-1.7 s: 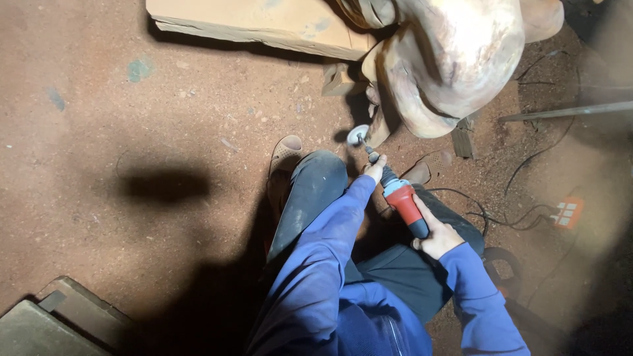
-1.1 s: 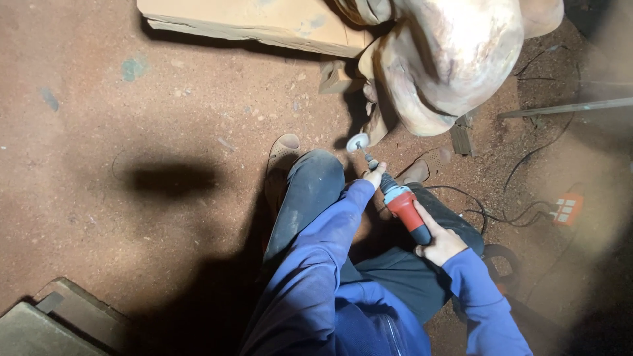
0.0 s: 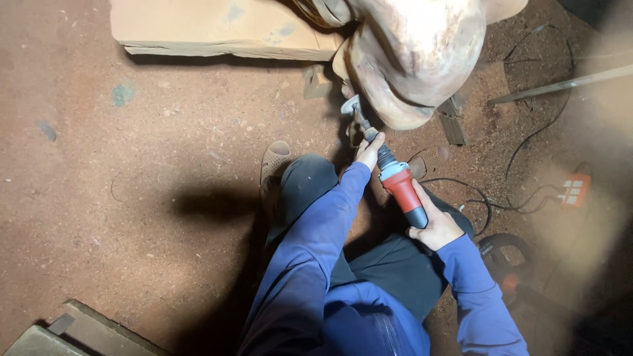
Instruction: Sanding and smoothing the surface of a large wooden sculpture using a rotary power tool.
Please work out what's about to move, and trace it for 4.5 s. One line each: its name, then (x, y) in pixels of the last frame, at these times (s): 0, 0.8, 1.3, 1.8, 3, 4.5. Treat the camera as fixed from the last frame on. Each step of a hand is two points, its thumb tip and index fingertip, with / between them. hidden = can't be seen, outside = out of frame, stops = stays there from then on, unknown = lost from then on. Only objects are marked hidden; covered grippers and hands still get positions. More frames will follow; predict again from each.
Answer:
red and grey rotary grinder: (394, 172) (391, 166) (409, 197) (408, 194) (411, 195) (416, 190)
left hand: (388, 131)/(370, 138) (387, 130)/(366, 134) (409, 165)/(398, 165) (406, 160)/(394, 165) (406, 163)/(391, 162) (418, 156)/(412, 137)
right hand: (402, 232)/(412, 181) (400, 227)/(410, 175) (419, 265)/(431, 211) (421, 260)/(430, 206) (424, 262)/(430, 209) (421, 257)/(440, 203)

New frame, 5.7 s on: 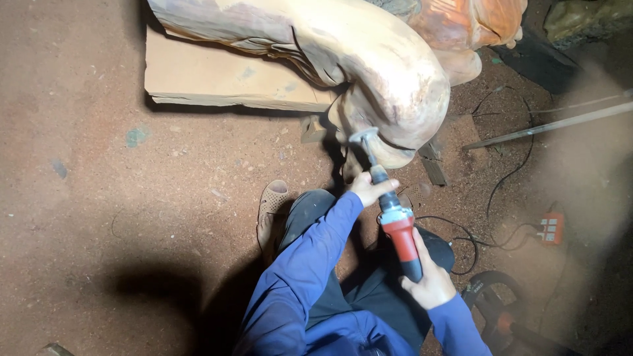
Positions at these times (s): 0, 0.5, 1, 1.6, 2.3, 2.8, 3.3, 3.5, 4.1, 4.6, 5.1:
red and grey rotary grinder: (395, 216) (387, 212) (379, 209) (388, 220) (405, 232) (386, 216) (388, 226) (378, 216) (360, 190) (373, 202) (361, 182)
left hand: (397, 182)/(387, 184) (386, 179)/(378, 176) (384, 180)/(364, 181) (388, 187)/(380, 186) (408, 200)/(401, 190) (394, 182)/(386, 173) (398, 195)/(383, 178) (386, 186)/(373, 172) (360, 154)/(349, 155) (377, 168)/(370, 170) (363, 148)/(350, 153)
right hand: (404, 280)/(416, 227) (398, 277)/(407, 224) (389, 270)/(400, 221) (397, 283)/(408, 231) (407, 298)/(425, 247) (388, 280)/(404, 233) (384, 285)/(405, 243) (377, 274)/(394, 233) (367, 252)/(380, 210) (377, 262)/(390, 221) (373, 242)/(380, 196)

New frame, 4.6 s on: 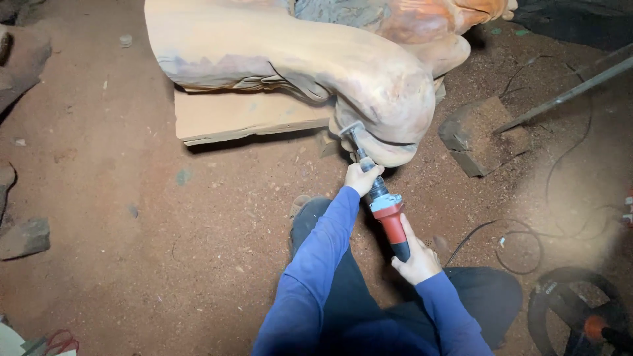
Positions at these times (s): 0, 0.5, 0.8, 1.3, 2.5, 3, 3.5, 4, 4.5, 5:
red and grey rotary grinder: (384, 202) (368, 183) (368, 180) (368, 171) (383, 166) (382, 163) (386, 160) (385, 159) (385, 160) (380, 158)
left hand: (384, 168)/(380, 171) (367, 151)/(359, 158) (364, 145)/(362, 148) (365, 137)/(363, 143) (368, 131)/(370, 134) (367, 129)/(368, 138) (373, 127)/(372, 135) (371, 124)/(372, 128) (372, 123)/(372, 128) (365, 120)/(367, 124)
right hand: (392, 260)/(401, 218) (382, 240)/(384, 194) (379, 238)/(384, 191) (371, 229)/(383, 181) (406, 225)/(404, 174) (407, 221)/(402, 169) (407, 216)/(405, 168) (408, 216)/(406, 169) (408, 215)/(406, 169) (404, 214)/(401, 166)

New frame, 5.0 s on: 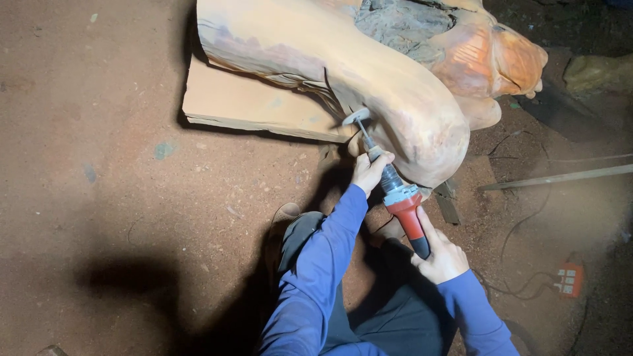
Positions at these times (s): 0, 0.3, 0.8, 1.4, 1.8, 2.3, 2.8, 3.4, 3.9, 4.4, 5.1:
red and grey rotary grinder: (400, 195) (395, 189) (393, 202) (381, 202) (372, 206) (372, 207) (374, 214) (378, 218) (387, 231) (398, 246) (408, 251)
left hand: (394, 154)/(392, 157) (389, 148)/(387, 146) (386, 165)/(388, 166) (382, 166)/(379, 173) (376, 172)/(371, 175) (375, 172)/(366, 175) (375, 179)/(364, 182) (376, 183)/(368, 190) (386, 195)/(378, 196) (396, 210)/(395, 212) (404, 213)/(404, 214)
right hand: (413, 257)/(420, 210) (412, 253)/(417, 203) (405, 269)/(411, 215) (381, 263)/(397, 215) (369, 264)/(387, 219) (373, 264)/(387, 219) (377, 272)/(390, 227) (386, 276)/(395, 227) (396, 294)/(405, 242) (404, 312)/(416, 259) (417, 318)/(426, 264)

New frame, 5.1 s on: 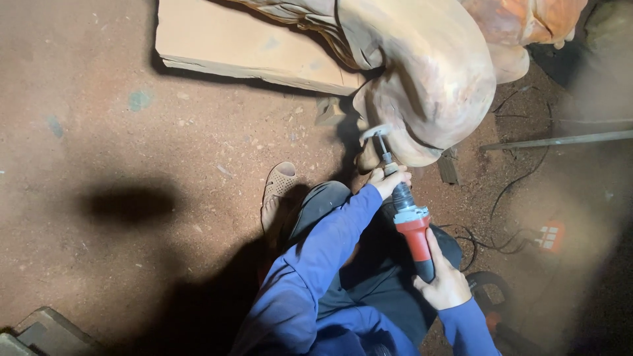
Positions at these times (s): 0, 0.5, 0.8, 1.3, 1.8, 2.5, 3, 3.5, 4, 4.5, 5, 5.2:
red and grey rotary grinder: (410, 216) (400, 200) (409, 217) (407, 214) (409, 208) (400, 196) (387, 179) (382, 173) (380, 173) (383, 173) (380, 176) (378, 170)
left hand: (409, 176)/(409, 177) (397, 168)/(392, 167) (405, 179)/(396, 185) (403, 176)/(415, 169) (406, 174)/(415, 176) (395, 156)/(400, 161) (390, 143)/(389, 147) (384, 138)/(384, 143) (385, 139)/(383, 142) (392, 134)/(391, 136) (383, 139)/(384, 141) (384, 132)/(372, 128)
right hand: (416, 281)/(429, 229) (411, 266)/(419, 211) (420, 283)/(427, 229) (418, 279)/(426, 226) (421, 273)/(428, 220) (411, 259)/(420, 208) (390, 238)/(406, 192) (378, 233)/(398, 187) (375, 233)/(397, 188) (371, 232)/(399, 187) (379, 236)/(400, 187) (374, 229)/(398, 182)

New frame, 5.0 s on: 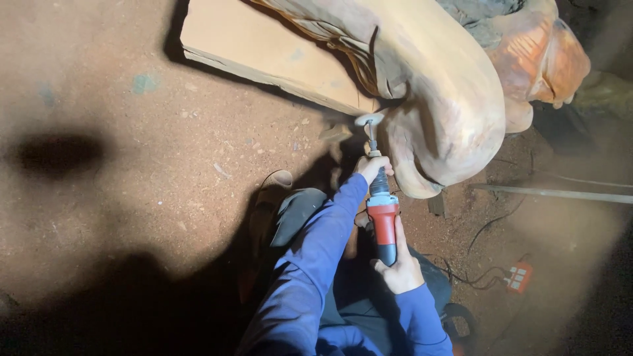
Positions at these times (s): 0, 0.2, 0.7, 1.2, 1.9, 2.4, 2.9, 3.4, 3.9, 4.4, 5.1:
red and grey rotary grinder: (382, 202) (381, 195) (380, 194) (377, 187) (376, 191) (378, 198) (378, 193) (379, 194) (377, 194) (385, 200) (390, 209)
left hand: (389, 165)/(389, 167) (392, 159)/(380, 153) (392, 160)/(384, 156) (391, 156)/(386, 158) (387, 156)/(378, 156) (386, 165)/(376, 165) (385, 158)/(379, 159) (384, 158)/(381, 159) (379, 159)/(377, 160) (387, 165)/(384, 170) (394, 172)/(394, 177)
right hand: (375, 261)/(401, 216) (371, 254)/(400, 211) (367, 252)/(396, 210) (357, 243)/(392, 203) (367, 249)/(394, 205) (372, 257)/(397, 213) (374, 254)/(397, 207) (378, 254)/(398, 205) (380, 256)/(396, 207) (386, 261)/(404, 213) (389, 271)/(408, 221)

